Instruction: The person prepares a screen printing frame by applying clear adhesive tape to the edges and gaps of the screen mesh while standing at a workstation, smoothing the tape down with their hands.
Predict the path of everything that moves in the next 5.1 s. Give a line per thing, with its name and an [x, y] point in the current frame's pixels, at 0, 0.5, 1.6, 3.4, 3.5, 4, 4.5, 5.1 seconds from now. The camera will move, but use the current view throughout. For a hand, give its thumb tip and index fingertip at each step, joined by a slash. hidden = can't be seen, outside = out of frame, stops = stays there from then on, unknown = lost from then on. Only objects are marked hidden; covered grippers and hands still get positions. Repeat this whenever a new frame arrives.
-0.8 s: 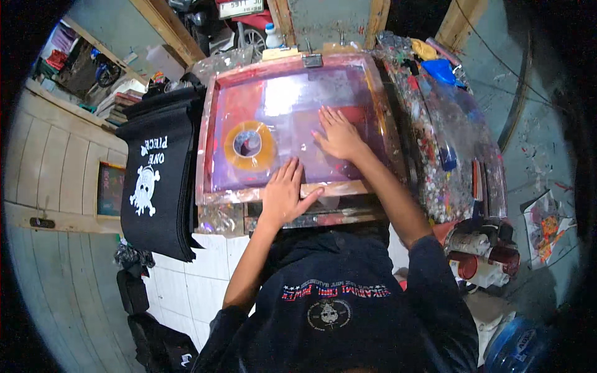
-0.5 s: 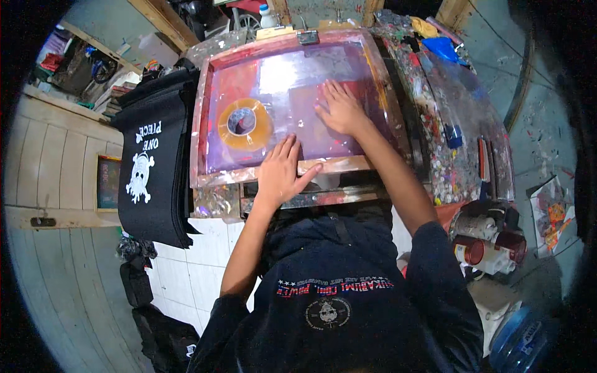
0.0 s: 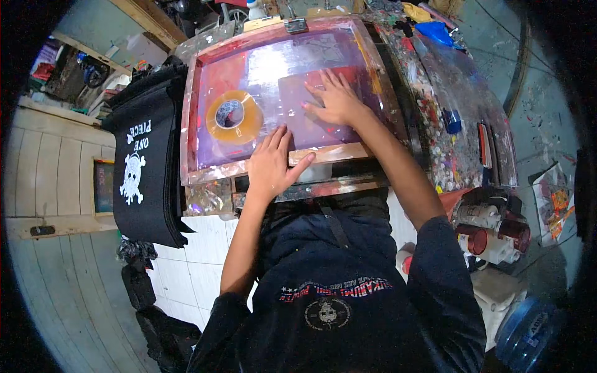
roll of clear yellowish adhesive tape: [233, 117] [233, 117] [233, 117] [234, 116] [234, 114] [283, 70] [392, 9] outside
left hand: [309, 156]/[286, 131] [314, 163]/[280, 127] [308, 167]/[279, 137] [258, 136]/[244, 126] [256, 137]/[241, 127] [293, 104]/[277, 83] [390, 31]/[396, 19] [373, 20]/[368, 9]
right hand: [304, 106]/[309, 81] [340, 118]/[363, 95] [336, 98]/[350, 74] [273, 127]/[273, 105] [260, 124]/[260, 105] [317, 77]/[322, 75] [366, 108]/[373, 99] [372, 110]/[378, 101]

